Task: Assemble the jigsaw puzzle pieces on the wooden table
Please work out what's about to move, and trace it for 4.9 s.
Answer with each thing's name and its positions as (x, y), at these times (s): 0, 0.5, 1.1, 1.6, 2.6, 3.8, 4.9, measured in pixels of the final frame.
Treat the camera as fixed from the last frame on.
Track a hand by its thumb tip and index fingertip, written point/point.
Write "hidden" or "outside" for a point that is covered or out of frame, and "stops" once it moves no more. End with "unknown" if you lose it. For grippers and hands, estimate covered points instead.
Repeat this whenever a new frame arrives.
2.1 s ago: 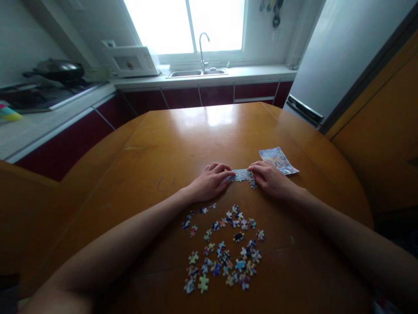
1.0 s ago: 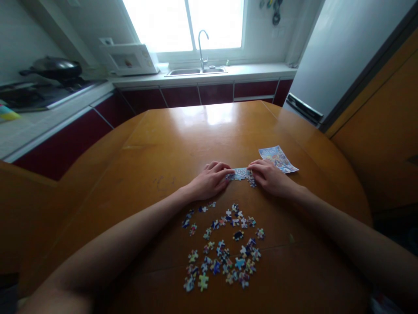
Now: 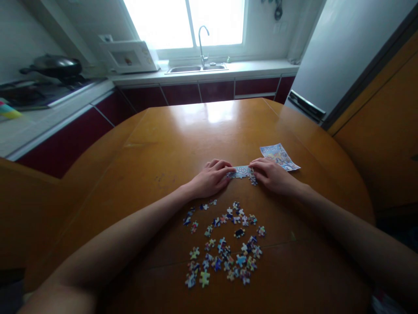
left hand: (231, 179)/(238, 172) (230, 179)/(237, 173) (227, 193)/(232, 190) (207, 260)/(207, 259) (193, 284)/(195, 289) (194, 310)/(190, 285) (195, 244)/(196, 244)

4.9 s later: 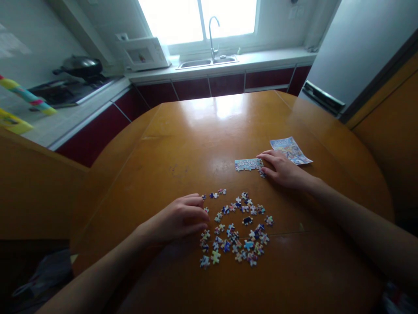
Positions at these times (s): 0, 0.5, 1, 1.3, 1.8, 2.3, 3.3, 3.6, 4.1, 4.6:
left hand: (206, 226)/(206, 227) (207, 228)/(210, 229) (207, 220)/(207, 224) (205, 216)/(207, 221) (204, 213)/(207, 217) (204, 212)/(208, 216) (204, 211)/(208, 216) (204, 211)/(208, 216) (203, 211)/(208, 215) (203, 205)/(206, 211)
right hand: (262, 168)/(255, 160) (262, 168)/(255, 159) (263, 167)/(255, 160) (272, 159)/(260, 156) (277, 156)/(264, 154) (274, 156)/(264, 153) (272, 157)/(263, 155) stops

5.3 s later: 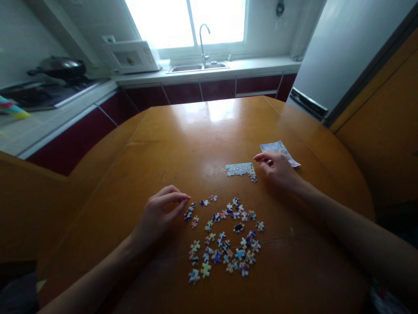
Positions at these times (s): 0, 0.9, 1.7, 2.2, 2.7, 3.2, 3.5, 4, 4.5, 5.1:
left hand: (188, 201)/(190, 202) (206, 235)/(216, 224) (207, 225)/(218, 210) (208, 226)/(218, 210) (208, 227)/(218, 211) (208, 225)/(218, 207) (202, 212)/(212, 199) (192, 197)/(200, 194) (186, 192)/(193, 193) (205, 219)/(205, 216)
right hand: (261, 163)/(253, 162) (260, 164)/(253, 162) (259, 164)/(252, 163) (259, 164)/(253, 163) (259, 164)/(253, 164) (259, 164)/(253, 164) (244, 185)/(237, 187) (249, 178)/(240, 178) (261, 161)/(254, 161) (260, 162)/(253, 162)

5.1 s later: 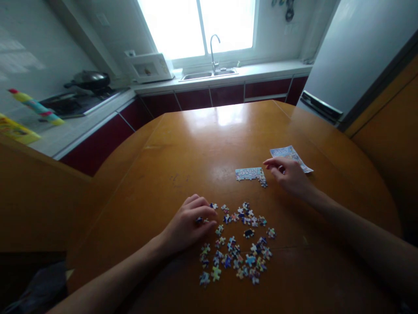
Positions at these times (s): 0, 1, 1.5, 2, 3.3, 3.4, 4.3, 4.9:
pale blue-green puzzle piece: (219, 229) (231, 188) (242, 179) stops
left hand: (216, 222)/(216, 219) (232, 187)/(232, 189) (242, 179)/(242, 180) (239, 182)/(238, 179) (238, 181)/(237, 184) (237, 180)/(238, 182) (227, 179)/(241, 181) (228, 173)/(238, 175)
right hand: (270, 166)/(263, 167) (269, 169)/(261, 168) (267, 169)/(260, 170) (248, 188)/(239, 181) (245, 187)/(240, 183) (246, 184)/(240, 180) (269, 164)/(262, 161) (271, 163)/(264, 161)

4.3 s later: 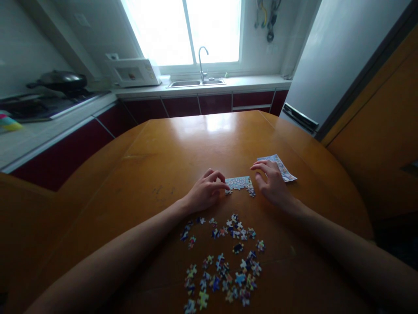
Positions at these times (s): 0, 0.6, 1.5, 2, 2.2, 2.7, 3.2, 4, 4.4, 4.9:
right hand: (257, 174)/(250, 172) (258, 173)/(252, 171) (252, 182)/(245, 183) (248, 193)/(244, 198) (247, 193)/(244, 198) (255, 180)/(250, 183) (257, 178)/(251, 181) (256, 180)/(249, 183) (256, 180)/(249, 184) (249, 183)/(242, 181)

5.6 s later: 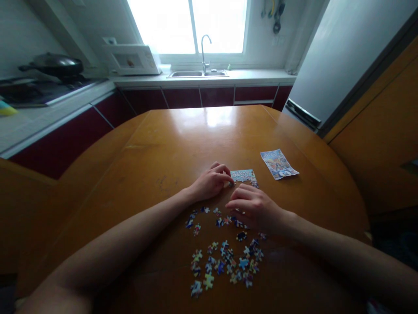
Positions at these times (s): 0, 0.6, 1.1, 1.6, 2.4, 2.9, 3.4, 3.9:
yellow-green puzzle piece: (208, 281) (207, 284) (214, 292) (226, 235) (237, 182) stops
right hand: (231, 211)/(228, 213) (214, 285)/(211, 280) (217, 288)/(220, 284) (233, 204)/(230, 210) (240, 177)/(239, 180) (238, 183)/(236, 187) (250, 176)/(242, 180) (250, 176)/(242, 180)

